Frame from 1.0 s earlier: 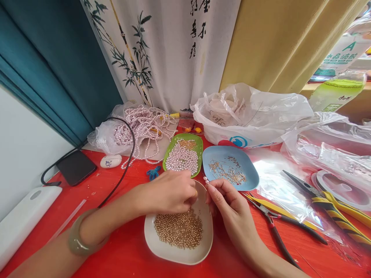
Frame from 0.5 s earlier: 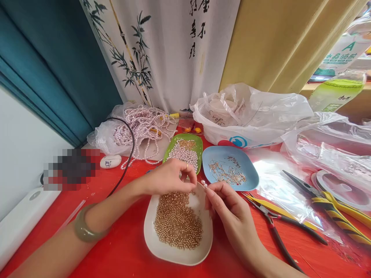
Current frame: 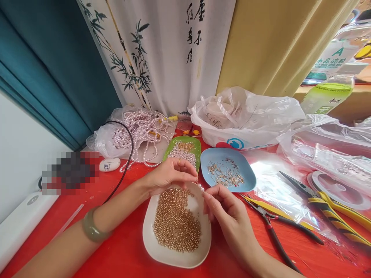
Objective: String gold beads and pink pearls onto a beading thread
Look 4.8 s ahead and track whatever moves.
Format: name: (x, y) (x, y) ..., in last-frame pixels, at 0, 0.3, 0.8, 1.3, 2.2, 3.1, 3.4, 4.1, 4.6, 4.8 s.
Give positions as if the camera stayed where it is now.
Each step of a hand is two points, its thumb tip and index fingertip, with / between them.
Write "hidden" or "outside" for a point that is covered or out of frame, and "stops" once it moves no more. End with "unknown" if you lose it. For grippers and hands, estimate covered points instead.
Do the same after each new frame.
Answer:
beading thread with pink pearls and gold beads: (201, 188) (202, 187) (202, 187) (201, 185) (206, 203) (206, 183) (211, 185) (207, 185) (206, 186) (206, 192)
left hand: (198, 181)/(196, 177) (198, 181)/(197, 178) (198, 181)/(197, 179) (199, 182)/(198, 179) (203, 187)/(209, 186) (185, 167)/(188, 169) (188, 174)/(192, 176) (186, 173)/(189, 176) (191, 170)/(193, 171) (199, 176)/(199, 176)
right hand: (204, 192)/(205, 205) (206, 192)/(207, 206) (206, 192)/(208, 207) (205, 191)/(205, 203) (205, 192)/(200, 190) (211, 186)/(205, 187) (211, 186)/(206, 180) (210, 187)/(206, 191) (209, 188)/(206, 197) (207, 191)/(208, 202)

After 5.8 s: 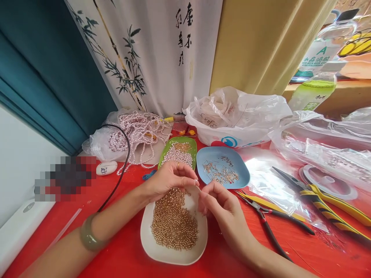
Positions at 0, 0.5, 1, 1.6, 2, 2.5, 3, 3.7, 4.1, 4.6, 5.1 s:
left hand: (198, 184)/(195, 180) (196, 186)/(196, 183) (191, 191)/(194, 188) (192, 202)/(197, 209) (194, 211)/(194, 216) (193, 188)/(196, 187) (195, 180)/(195, 178) (195, 181)/(196, 180) (195, 180)/(195, 178) (196, 182)/(196, 182) (196, 182)/(197, 183)
right hand: (202, 195)/(204, 205) (199, 192)/(201, 204) (200, 188)/(200, 199) (201, 187)/(201, 197) (202, 185)/(202, 196) (202, 187)/(201, 196) (199, 190)/(199, 201) (200, 191)/(203, 203) stops

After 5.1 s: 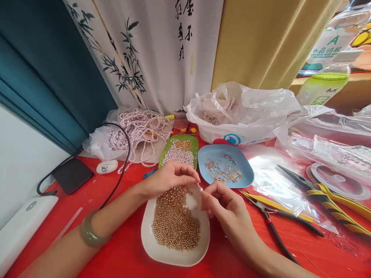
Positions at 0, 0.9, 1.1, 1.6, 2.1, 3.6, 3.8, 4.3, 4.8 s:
beading thread with pink pearls and gold beads: (201, 188) (203, 183) (202, 182) (201, 183) (200, 186) (199, 186) (199, 186) (199, 188) (235, 239)
left hand: (198, 181)/(199, 182) (183, 169)/(186, 171) (185, 170)/(191, 172) (185, 172)/(190, 174) (192, 172)/(192, 171) (199, 186)/(197, 181) (198, 182)/(197, 181) (199, 184)/(199, 185) (199, 178)/(194, 182)
right hand: (203, 193)/(205, 204) (203, 186)/(202, 195) (203, 186)/(202, 194) (203, 186)/(202, 195) (201, 188)/(201, 199) (200, 190)/(201, 200) (200, 189)/(200, 199) (199, 191)/(198, 198) (202, 192)/(197, 206)

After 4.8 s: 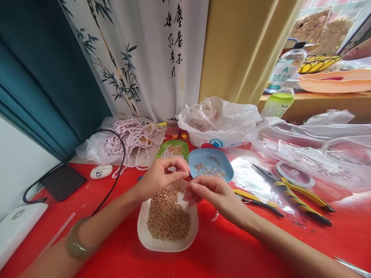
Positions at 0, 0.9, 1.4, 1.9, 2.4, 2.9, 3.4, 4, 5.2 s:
beading thread with pink pearls and gold beads: (215, 216) (240, 215) (208, 168) (195, 161) (193, 159) (194, 157) (195, 160) (195, 158) (199, 159)
left hand: (188, 173)/(184, 177) (242, 199)/(250, 203) (198, 140)/(202, 139) (184, 137)/(186, 134) (180, 135)/(183, 134) (178, 136)/(182, 135) (178, 139)/(183, 137) (178, 139)/(182, 136) (185, 141)/(189, 140)
right hand: (190, 183)/(187, 196) (245, 142)/(237, 148) (208, 162)/(194, 173) (206, 169)/(197, 177) (206, 174)/(200, 179) (209, 174)/(204, 181) (210, 176)/(208, 183) (213, 173)/(208, 179) (215, 174)/(216, 182)

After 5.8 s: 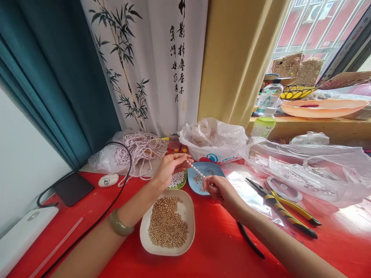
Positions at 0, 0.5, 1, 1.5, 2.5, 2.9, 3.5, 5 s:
beading thread with pink pearls and gold beads: (197, 171) (199, 174) (200, 175) (201, 177) (209, 191) (211, 192) (212, 190) (214, 213)
left hand: (187, 156)/(190, 156) (189, 157)/(192, 158) (192, 159)/(195, 160) (194, 161)/(197, 163) (199, 164)/(201, 168) (202, 168)/(204, 171) (204, 169)/(206, 173) (210, 193)/(211, 198)
right hand: (209, 183)/(210, 191) (209, 183)/(207, 189) (209, 182)/(206, 188) (208, 182)/(204, 191) (209, 184)/(203, 191) (209, 184)/(209, 192) (206, 180)/(208, 191) (213, 179)/(207, 178)

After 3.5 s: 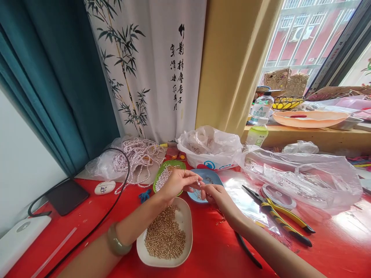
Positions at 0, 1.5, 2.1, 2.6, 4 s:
beading thread with pink pearls and gold beads: (209, 198) (211, 221) (205, 218) (202, 212) (186, 202)
left hand: (201, 177)/(203, 180) (207, 201)/(208, 206) (187, 201)/(191, 194) (175, 214)/(180, 218) (183, 199)/(182, 198)
right hand: (203, 187)/(205, 199) (210, 186)/(204, 186) (198, 186)/(198, 182) (191, 196)/(195, 199) (185, 205)/(187, 216)

